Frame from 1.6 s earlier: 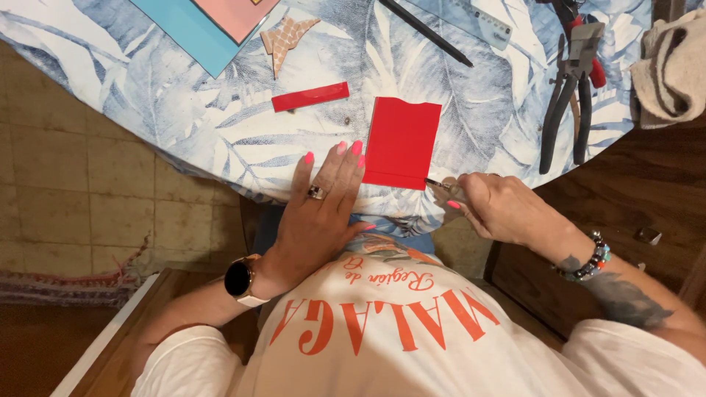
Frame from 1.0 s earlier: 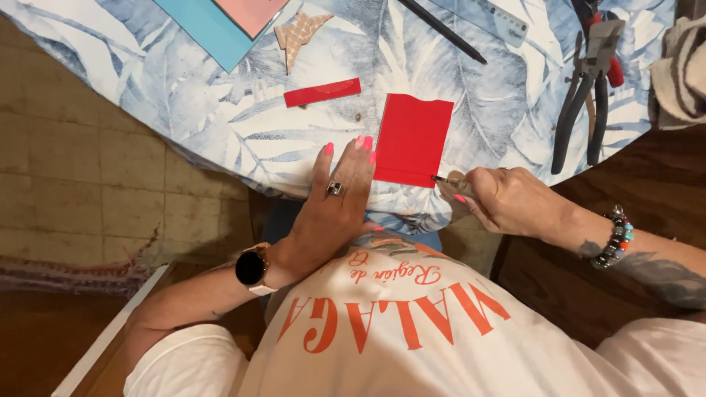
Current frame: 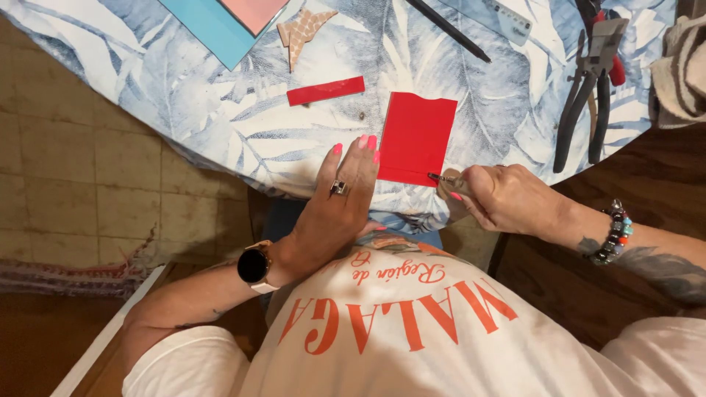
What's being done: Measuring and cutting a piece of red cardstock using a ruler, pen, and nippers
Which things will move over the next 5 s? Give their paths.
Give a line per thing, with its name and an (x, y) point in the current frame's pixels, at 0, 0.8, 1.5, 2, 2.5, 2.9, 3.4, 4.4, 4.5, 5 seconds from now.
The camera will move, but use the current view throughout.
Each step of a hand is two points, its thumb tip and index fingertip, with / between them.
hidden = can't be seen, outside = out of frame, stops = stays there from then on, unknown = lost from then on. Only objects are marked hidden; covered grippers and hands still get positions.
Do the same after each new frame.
clear pistol-grip glass cutter: (461, 184) (456, 183) (447, 180) (440, 179) (432, 175) (420, 171) (476, 165) (507, 169) (542, 168) (517, 137)
left hand: (380, 224)/(375, 160) (378, 226)/(375, 158) (376, 227)/(373, 158) (379, 229)/(372, 159) (381, 228)/(372, 160) (384, 226)/(373, 162) (391, 236)/(371, 169) (411, 229)/(408, 159) (421, 233)/(427, 127) (423, 211)/(469, 116)
right hand: (463, 197)/(473, 185) (457, 196)/(465, 183) (446, 193)/(456, 181) (437, 191)/(447, 182) (430, 194)/(442, 179) (418, 187)/(431, 175) (472, 197)/(473, 183) (539, 205)/(563, 183) (618, 184)/(637, 153) (571, 138)/(610, 117)

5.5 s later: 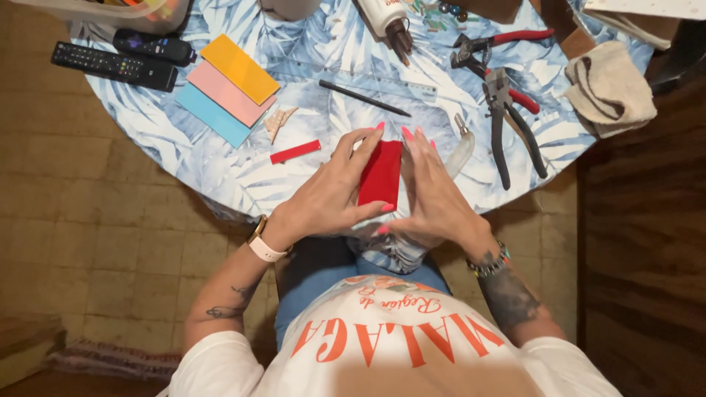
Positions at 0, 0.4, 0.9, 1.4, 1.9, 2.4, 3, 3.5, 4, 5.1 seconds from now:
red rectangular sheet: (379, 176) (380, 171) (355, 181) (335, 150) (322, 135) (322, 139) (331, 144) (333, 147) (334, 151) (342, 153)
black-handled running pliers: (505, 117) (505, 117) (505, 117) (511, 120) (425, 174) (391, 198) (382, 200) (380, 201) (382, 203) (389, 203)
left hand: (387, 211)/(385, 126) (401, 211)/(360, 121) (299, 165)/(343, 136) (288, 133)/(309, 95) (235, 125)/(279, 71) (226, 148)/(277, 98) (236, 156)/(289, 111) (242, 158)/(290, 110) (240, 166)/(301, 97) (273, 157)/(305, 98)
right hand: (374, 232)/(402, 136) (377, 222)/(411, 126) (495, 152)/(551, 138) (513, 156)/(505, 155) (452, 201)/(440, 215) (415, 219)/(393, 210) (404, 222)/(388, 217) (401, 222)/(389, 218) (403, 224)/(387, 217) (405, 223)/(409, 230)

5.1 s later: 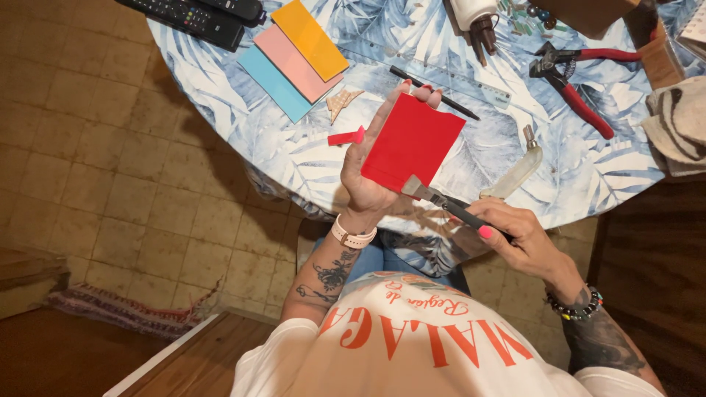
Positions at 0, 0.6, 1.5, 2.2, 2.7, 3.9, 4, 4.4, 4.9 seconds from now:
red rectangular sheet: (413, 146) (415, 145) (413, 144) (418, 147) (418, 148) (448, 188) (452, 182) (489, 175) (502, 179)
black-handled running pliers: (450, 205) (450, 205) (449, 204) (451, 206) (451, 206) (521, 151) (526, 159) (561, 167) (582, 168)
narrow red strip: hidden hidden hidden hidden hidden (421, 210) (417, 202) (367, 137) (359, 134)
left hand: (362, 141)/(402, 83) (364, 137)/(405, 82) (353, 126)/(402, 83) (348, 128)/(411, 85) (347, 128)/(410, 83) (395, 141)/(464, 131) (384, 137)/(436, 121) (359, 73)/(385, 65) (375, 103)/(386, 85)
right hand: (478, 231)/(475, 237) (479, 230)/(475, 236) (480, 237)/(466, 221) (484, 236)/(465, 222) (483, 237)/(467, 221) (478, 187)/(484, 180) (478, 187)/(486, 172) (510, 192)/(525, 179) (523, 197)/(542, 182)

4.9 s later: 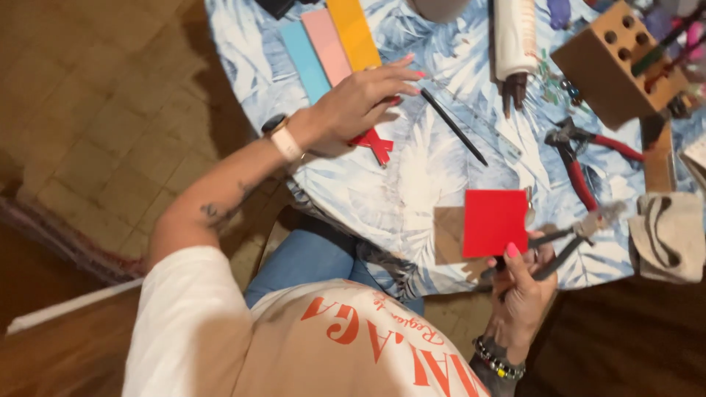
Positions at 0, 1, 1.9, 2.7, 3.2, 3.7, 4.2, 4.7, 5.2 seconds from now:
red rectangular sheet: (495, 223) (431, 209) (434, 203) (434, 207) (446, 187) stops
black pencil: (453, 126) (453, 126) (507, 237) (474, 121) (533, 182) (518, 260) (524, 249) (525, 250) (544, 237)
clear plastic ruler: (486, 106) (486, 106) (486, 106) (486, 106) (506, 103) (498, 213) (501, 199) stops
left hand: (401, 110)/(416, 96) (443, 171)/(460, 151) (432, 239)/(450, 189) (408, 229)/(468, 216) (424, 273)/(444, 273) (435, 257)/(446, 221) (437, 258)/(443, 214) (438, 259)/(443, 214) (437, 267)/(442, 216)
right hand: (509, 246)/(530, 238) (547, 248)/(584, 252) (496, 219)/(505, 216) (469, 127)/(482, 109) (526, 168)/(544, 152) (489, 258)/(520, 260) (488, 249)/(522, 256) (488, 249)/(521, 255) (531, 216)/(509, 199)

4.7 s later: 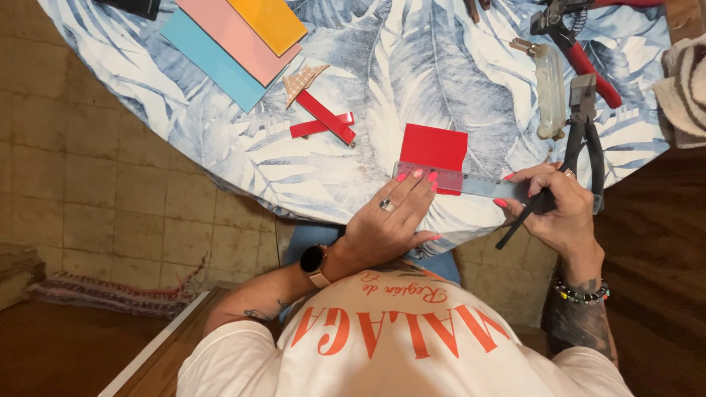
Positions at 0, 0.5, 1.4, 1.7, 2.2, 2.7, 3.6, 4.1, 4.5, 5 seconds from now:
black pencil: (539, 200) (559, 187) (484, 151) (478, 155) (485, 151) (485, 150) (483, 151) (483, 151) (483, 151) (552, 209)
clear plastic ruler: (496, 187) (492, 190) (498, 192) (497, 193) (499, 195) (500, 194) (501, 195) (501, 194) (500, 193) (503, 209)
right hand: (497, 200)/(536, 197) (537, 160)/(506, 137) (433, 154)/(432, 152) (424, 156)/(424, 153) (432, 154)/(429, 152) (433, 154)/(432, 152) (433, 153)/(432, 152) (433, 152)/(431, 153) (432, 153)/(431, 151) (514, 205)/(524, 181)

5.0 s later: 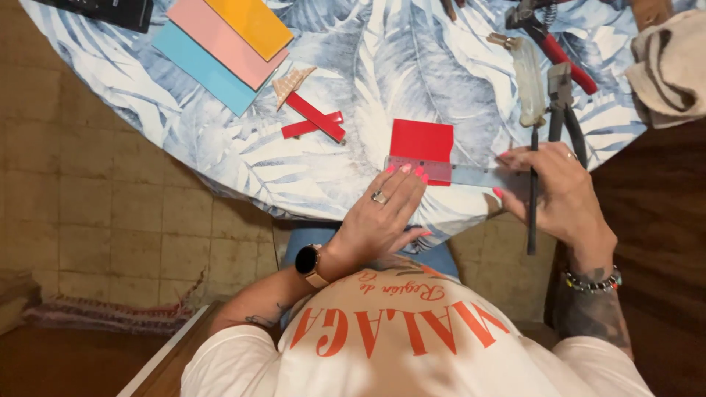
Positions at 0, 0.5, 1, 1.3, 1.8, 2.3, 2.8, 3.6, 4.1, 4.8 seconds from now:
red rectangular sheet: (421, 151) (421, 151) (407, 144) (394, 142) (379, 178) stops
black pencil: (533, 187) (582, 189) (593, 197) (557, 182) (530, 183) (459, 187) (457, 177) (456, 173) (456, 172) (453, 153)
clear plastic ruler: (478, 176) (521, 127) (536, 116) (490, 104) (460, 135) (385, 173) (378, 168) stops
left hand: (435, 231)/(424, 182) (459, 251)/(459, 218) (422, 211)/(455, 180) (453, 183)/(457, 150) (421, 245)/(424, 235) (397, 226)/(384, 183) (389, 218)/(374, 177) (387, 215)/(373, 175) (385, 213)/(371, 175) (382, 219)/(368, 180)
right hand: (499, 189)/(507, 165) (541, 173)/(575, 162) (548, 175)/(586, 170) (513, 165)/(546, 155) (487, 172)/(513, 157) (425, 184)/(439, 176) (421, 172)/(437, 164) (418, 170)/(437, 160) (418, 171)/(436, 159) (415, 138)/(414, 133)

